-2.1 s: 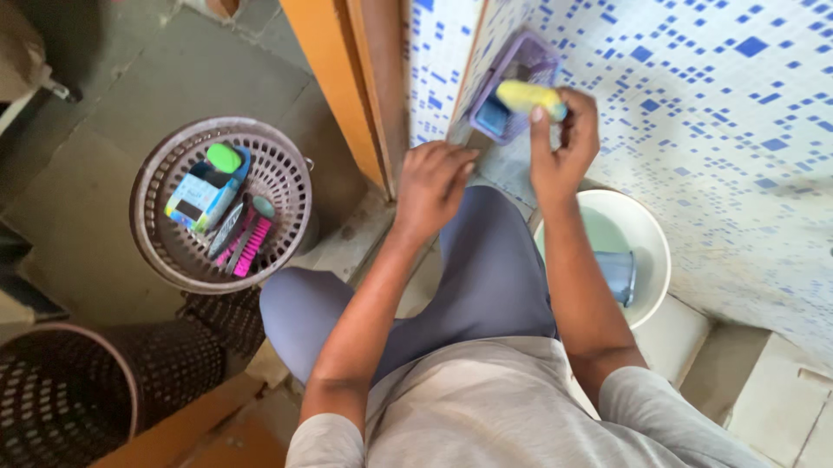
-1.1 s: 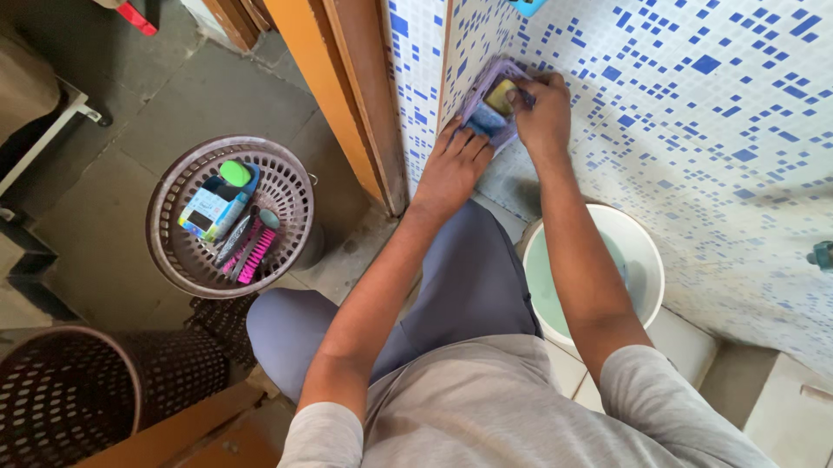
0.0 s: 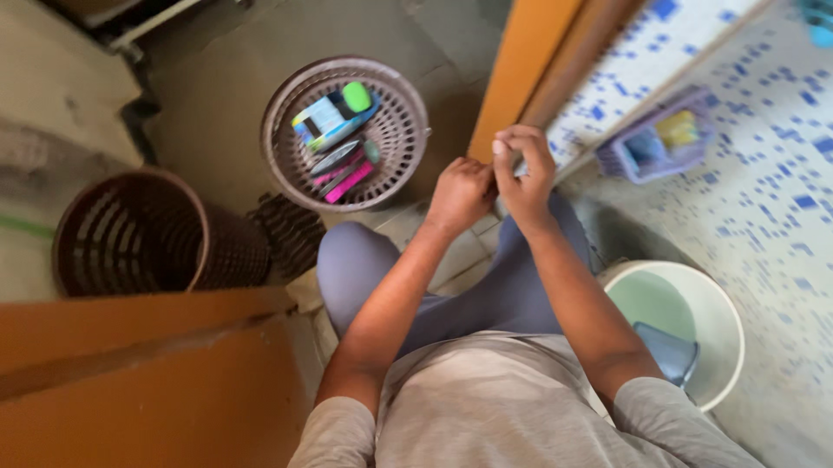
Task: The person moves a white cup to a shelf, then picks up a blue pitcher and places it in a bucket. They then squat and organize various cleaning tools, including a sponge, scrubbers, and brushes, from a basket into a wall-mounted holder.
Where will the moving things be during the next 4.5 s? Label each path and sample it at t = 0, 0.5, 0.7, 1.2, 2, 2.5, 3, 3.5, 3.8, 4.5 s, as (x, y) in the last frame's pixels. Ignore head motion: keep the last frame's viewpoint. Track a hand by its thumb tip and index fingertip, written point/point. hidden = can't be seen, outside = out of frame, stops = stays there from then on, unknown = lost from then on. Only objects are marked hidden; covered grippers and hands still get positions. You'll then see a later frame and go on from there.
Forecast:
pink scrub brush with black back: (348, 181) (348, 181) (342, 174) (345, 173) (348, 175) (346, 176) (352, 177) (365, 169) (369, 184) (431, 191)
left hand: (496, 187)/(491, 182) (363, 193)/(365, 188) (327, 191)/(332, 180) (334, 196)/(329, 188) (330, 199)/(331, 191) (326, 198)/(320, 183) (329, 199)/(322, 182) (342, 185)/(329, 177) (340, 186)/(332, 184) (411, 194)/(408, 184)
right hand: (501, 140)/(505, 141) (375, 189)/(370, 173) (366, 203)/(360, 185) (369, 212)/(365, 196) (370, 215)/(367, 202) (372, 213)/(369, 201) (373, 213)/(371, 199) (376, 207)/(372, 194) (388, 203)/(387, 189) (447, 196)/(441, 191)

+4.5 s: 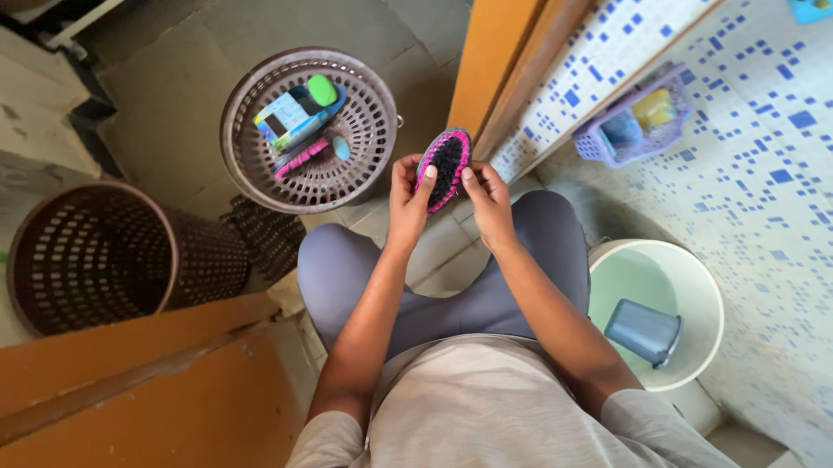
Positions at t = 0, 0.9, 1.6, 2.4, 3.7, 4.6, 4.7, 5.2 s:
pink scrub brush with black back: (442, 169) (658, 149) (716, 105) (698, 93) (722, 90) (716, 131) stops
pink scrub brush with gray patterned back: (301, 156) (301, 156) (301, 156) (301, 156) (301, 156) (301, 156) (301, 156) (334, 149)
left hand: (431, 169)/(425, 160) (617, 213)/(634, 116) (654, 145)/(660, 133) (653, 121)/(673, 146) (672, 137)/(665, 102) (383, 175)/(374, 163) (365, 176)/(354, 163) (335, 190)/(328, 174)
right hand: (466, 171)/(459, 166) (676, 140)/(672, 132) (754, 119)/(763, 97) (708, 83)/(728, 63) (735, 91)/(755, 69) (424, 182)/(424, 157) (407, 192)/(406, 167) (400, 199)/(398, 176)

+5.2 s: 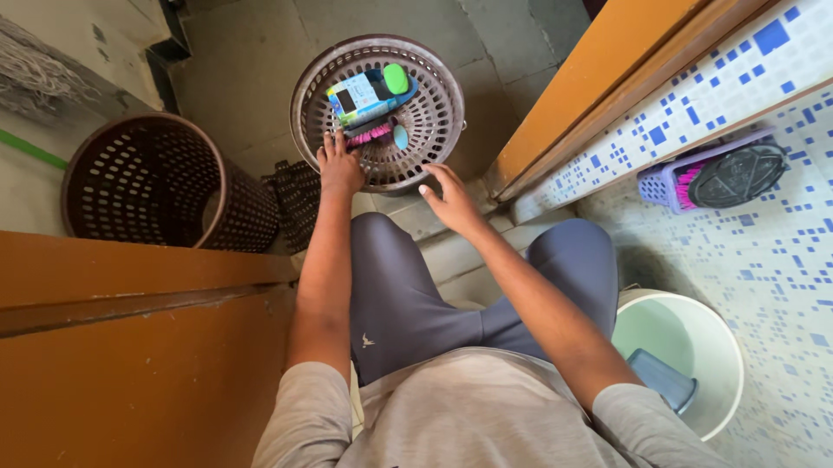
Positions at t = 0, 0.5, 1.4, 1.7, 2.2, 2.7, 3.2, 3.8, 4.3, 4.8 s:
pink scrub brush with gray patterned back: (368, 131) (380, 123) (505, 171) (516, 178) (547, 177) (663, 152) (813, 138) (797, 124) stops
left hand: (360, 171)/(357, 155) (376, 156)/(368, 142) (477, 224)/(482, 207) (470, 212)/(474, 211) (513, 210)/(509, 181) (603, 200)/(584, 136) (709, 187)/(721, 119) (720, 168)/(736, 103) (726, 163)/(727, 112) (715, 166)/(717, 114)
right hand: (422, 189)/(425, 167) (431, 188)/(433, 169) (495, 175)/(512, 150) (505, 177)/(517, 155) (539, 187)/(544, 152) (636, 187)/(687, 158) (763, 171)/(791, 145) (749, 143)/(772, 128) (773, 141)/(774, 122) (779, 153)/(773, 132)

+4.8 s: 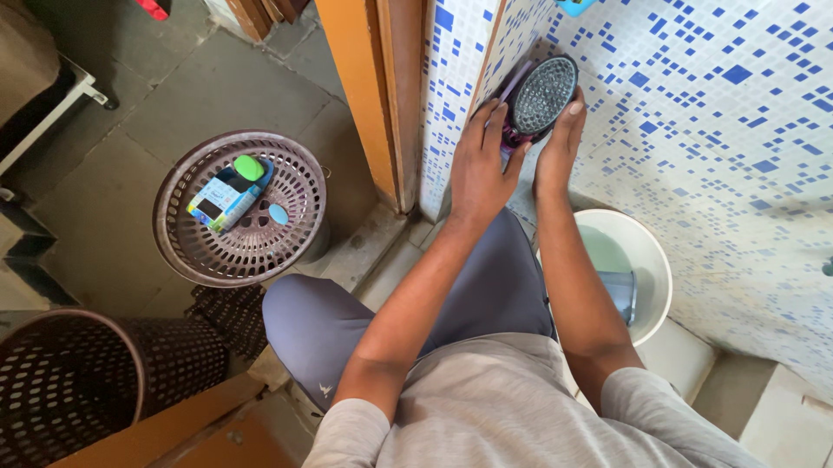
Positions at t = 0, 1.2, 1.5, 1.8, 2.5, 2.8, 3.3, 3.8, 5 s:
pink scrub brush with gray patterned back: (544, 95) (550, 92) (546, 94) (543, 100) (567, 107) stops
small light blue oval soap: (279, 213) (279, 213) (279, 213) (279, 213) (279, 213) (279, 213) (286, 203) (292, 195) (346, 210)
left hand: (527, 144)/(501, 103) (506, 153)/(488, 124) (505, 153)/(489, 122) (508, 153)/(494, 117) (505, 151)/(493, 117) (466, 172)/(464, 166) (306, 189)/(299, 180) (323, 206)/(305, 204) (338, 215)/(330, 209)
right hand: (580, 106)/(576, 86) (603, 108)/(572, 82) (600, 109)/(573, 84) (577, 108)/(578, 89) (579, 124)/(598, 103) (497, 176)/(510, 159) (345, 200)/(355, 202) (346, 214)/(352, 213) (369, 208)/(367, 200)

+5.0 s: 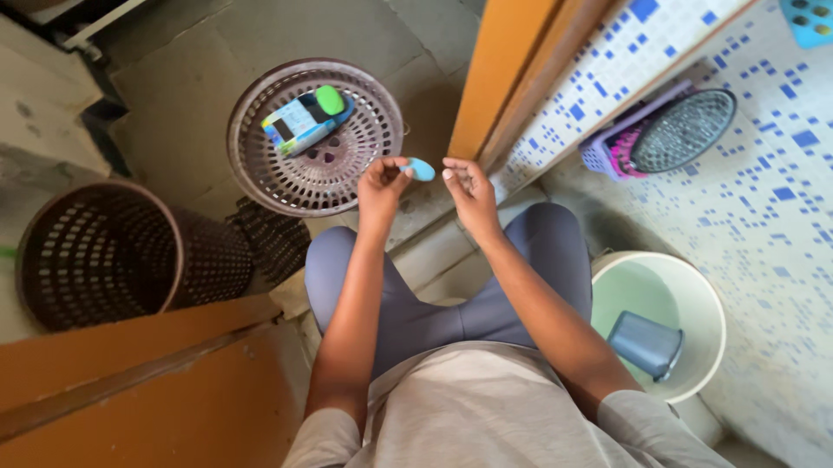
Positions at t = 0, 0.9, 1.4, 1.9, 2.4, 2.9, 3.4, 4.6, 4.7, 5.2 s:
small light blue oval soap: (419, 169) (815, 274) outside outside outside hidden hidden hidden hidden hidden
blue printed product package: (302, 124) (302, 124) (302, 124) (302, 124) (302, 124) (302, 124) (302, 124) (302, 124) (302, 124) (295, 148)
left hand: (410, 172)/(404, 163) (719, 252)/(726, 241) outside outside outside outside outside (376, 172)/(376, 162) (368, 161)/(365, 146) (337, 162)/(338, 154)
right hand: (447, 173)/(446, 164) (730, 278)/(760, 267) outside outside outside outside outside (386, 166)/(384, 160) (385, 172)/(382, 166) (404, 180)/(400, 174)

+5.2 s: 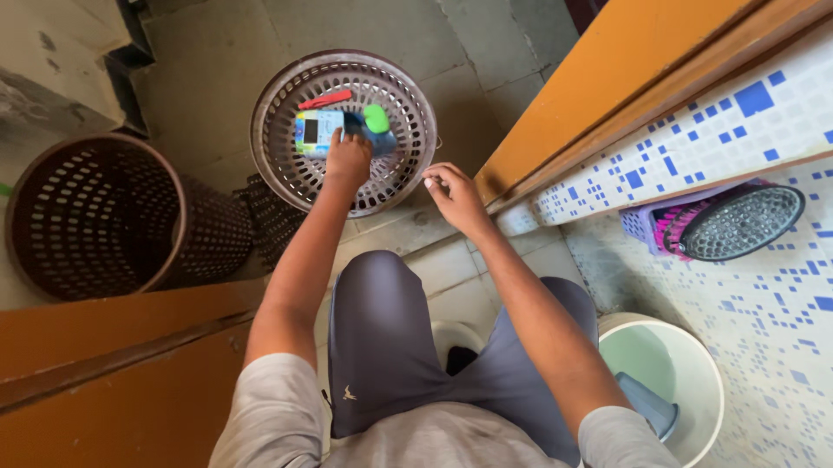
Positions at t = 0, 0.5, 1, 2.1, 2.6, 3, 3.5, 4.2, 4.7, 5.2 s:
green soap bar: (376, 118) (384, 124) hidden (468, 155) (538, 226) (713, 403) hidden hidden hidden hidden
blue printed product package: (333, 134) (336, 68) stops
left hand: (362, 154)/(364, 147) (395, 151)/(396, 143) (392, 136)/(393, 128) (453, 125)/(454, 109) (536, 248)/(520, 205) outside/(823, 376) unknown
right hand: (428, 182)/(425, 176) (425, 190)/(424, 184) (438, 196)/(436, 190) (462, 147)/(471, 144) (538, 228)/(549, 238) outside unknown

